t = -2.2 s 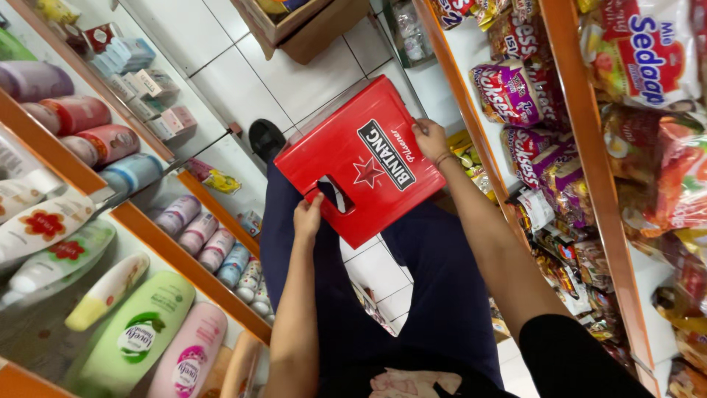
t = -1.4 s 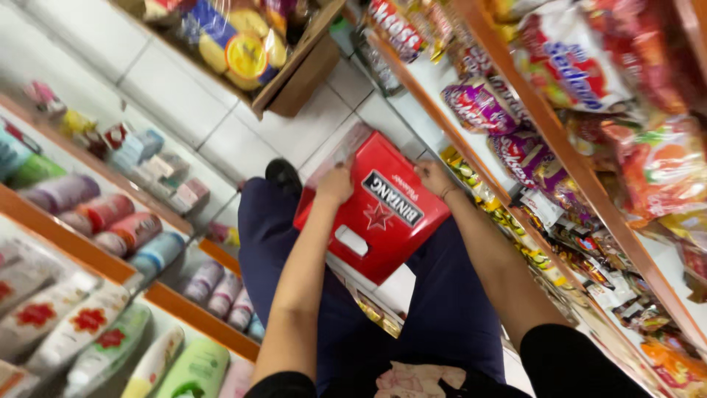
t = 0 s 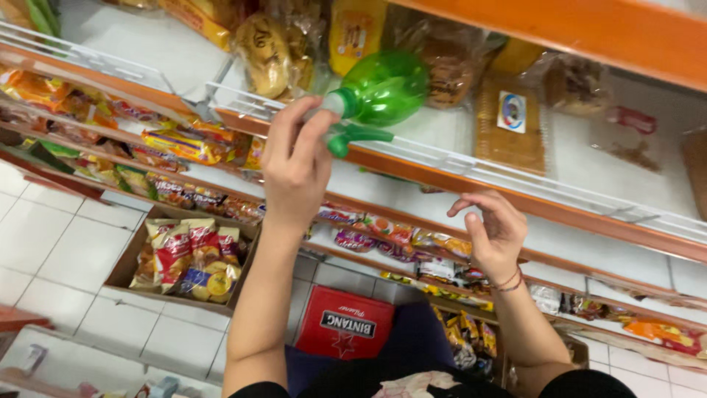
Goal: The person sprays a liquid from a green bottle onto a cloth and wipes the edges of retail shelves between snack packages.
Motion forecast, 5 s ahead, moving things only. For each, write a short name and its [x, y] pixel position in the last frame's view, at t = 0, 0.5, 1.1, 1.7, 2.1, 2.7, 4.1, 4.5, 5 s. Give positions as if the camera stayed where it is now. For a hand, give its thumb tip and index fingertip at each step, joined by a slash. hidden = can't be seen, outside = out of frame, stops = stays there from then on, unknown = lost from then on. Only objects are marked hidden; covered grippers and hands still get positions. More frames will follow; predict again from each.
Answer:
green spray bottle: [373, 94] [425, 161] [412, 274] [355, 271] [304, 209] [354, 228] [576, 358] [595, 392] [533, 383]
left hand: [317, 134]/[328, 112] [370, 199]/[335, 193] [396, 256]/[395, 199] [355, 231]/[384, 239] [308, 172]/[299, 154] [378, 186]/[366, 173] [706, 357]/[688, 330] outside [648, 388]/[623, 359]
right hand: [467, 212]/[464, 197] [484, 224]/[502, 176] [462, 272]/[403, 249] [360, 256]/[330, 292] [387, 225]/[373, 218] [379, 241]/[384, 206] [561, 368]/[605, 349] [586, 393]/[626, 380] [536, 389]/[569, 375]

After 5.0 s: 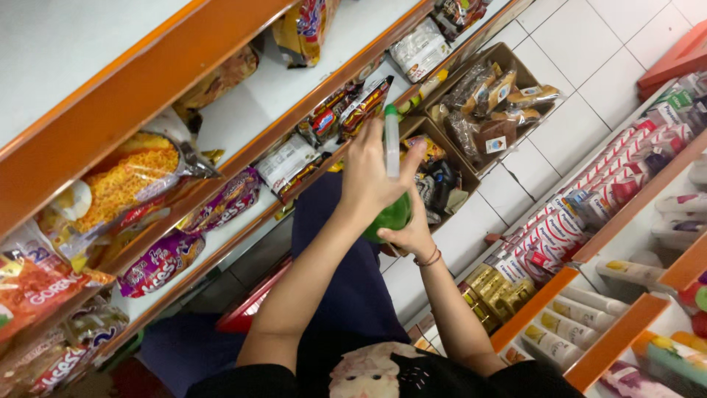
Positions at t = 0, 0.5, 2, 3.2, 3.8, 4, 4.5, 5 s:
green spray bottle: [389, 205] [323, 230] outside outside stops
left hand: [422, 145]/[391, 136] [295, 190]/[269, 194] outside outside [355, 225]/[359, 209] [387, 210]/[390, 199] [393, 223]/[397, 212] [392, 224]/[398, 205]
right hand: [378, 231]/[397, 170] [307, 275]/[304, 217] outside [86, 386]/[54, 382] [415, 201]/[425, 193] [442, 209]/[453, 202] [435, 210]/[456, 203] [455, 207]/[455, 209]

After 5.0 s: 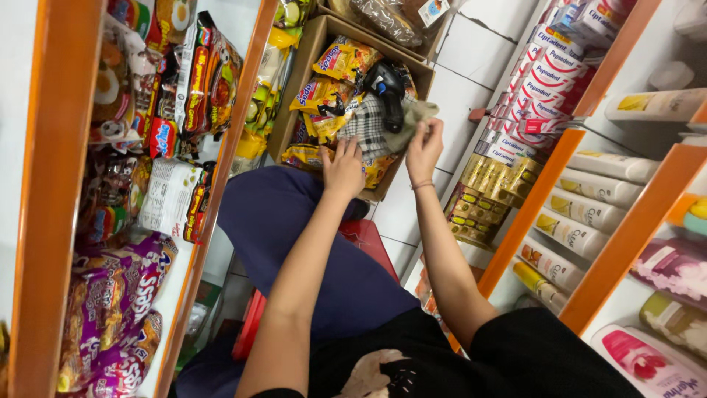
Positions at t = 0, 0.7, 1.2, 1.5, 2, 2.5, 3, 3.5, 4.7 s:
olive green cloth: [410, 122] [308, 242] outside outside outside outside outside outside outside
left hand: [361, 174]/[358, 149] [307, 216]/[294, 170] [126, 391]/[106, 365] outside outside outside outside outside outside
right hand: [421, 123]/[423, 126] [352, 178]/[340, 171] [218, 305]/[199, 282] [132, 328]/[116, 323] outside outside outside outside outside

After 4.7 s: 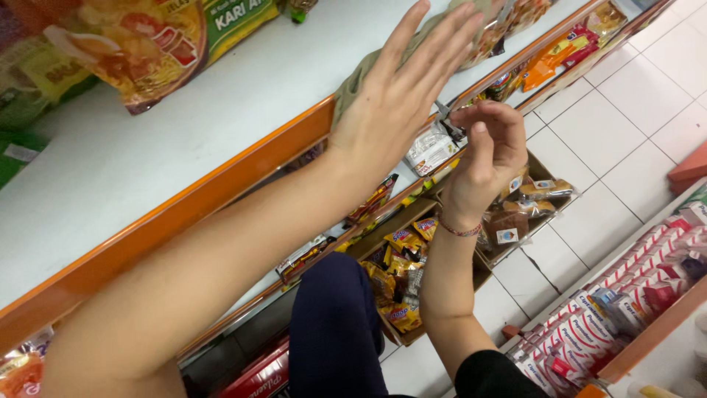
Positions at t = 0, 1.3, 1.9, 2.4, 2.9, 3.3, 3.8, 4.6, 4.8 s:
olive green cloth: [403, 61] [394, 78] [440, 47] [241, 148] [161, 194] [81, 239] outside outside outside
left hand: [417, 104]/[467, 39] [397, 122]/[446, 61] [450, 84]/[500, 18] [267, 182]/[299, 132] [205, 221]/[215, 171] [123, 268]/[130, 228] outside outside outside
right hand: [479, 122]/[484, 107] [472, 128]/[476, 114] [467, 132]/[474, 116] [362, 168]/[365, 150] [318, 204]/[318, 191] [241, 252]/[233, 238] outside outside outside

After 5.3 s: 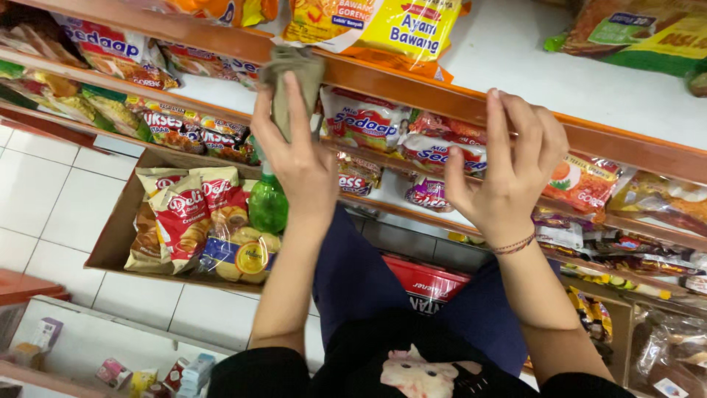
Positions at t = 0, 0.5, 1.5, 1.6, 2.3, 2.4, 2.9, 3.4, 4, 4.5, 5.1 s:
olive green cloth: [293, 83] [441, 107] [302, 58] [317, 76] [427, 124] [453, 129] [576, 154] [550, 152] [620, 168] [573, 121] outside
left hand: [307, 136]/[292, 82] [449, 143]/[476, 112] [307, 100]/[314, 66] [312, 123]/[316, 80] [441, 156]/[473, 127] [459, 163]/[493, 134] [568, 185]/[621, 159] [550, 186]/[602, 164] [621, 199]/[668, 186] [536, 167]/[591, 141] outside
right hand: [457, 149]/[489, 98] [473, 159]/[488, 132] [465, 152]/[488, 118] [467, 150]/[492, 112] [540, 179]/[566, 158] [558, 184]/[582, 163] [649, 200]/[684, 177] outside outside [654, 232]/[692, 206] outside

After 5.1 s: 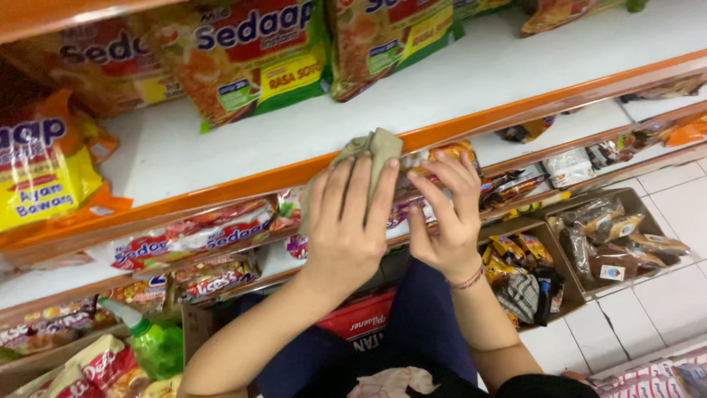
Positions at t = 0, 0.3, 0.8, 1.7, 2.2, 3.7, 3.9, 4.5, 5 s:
olive green cloth: [359, 164] [490, 137] [699, 116] outside [617, 173] [604, 180] [633, 171] [506, 200] [545, 186]
left hand: [383, 205]/[388, 157] [508, 189]/[526, 136] outside [688, 183]/outside [621, 196]/[648, 173] [614, 199]/[643, 169] [648, 191]/[688, 157] [515, 212]/[536, 192] [521, 211]/[540, 178]
right hand: [415, 201]/[412, 176] [528, 200]/[542, 176] [691, 215]/outside outside outside [664, 216]/[673, 199] [661, 217]/[676, 200] [591, 202]/[603, 172] [577, 206]/[578, 179]

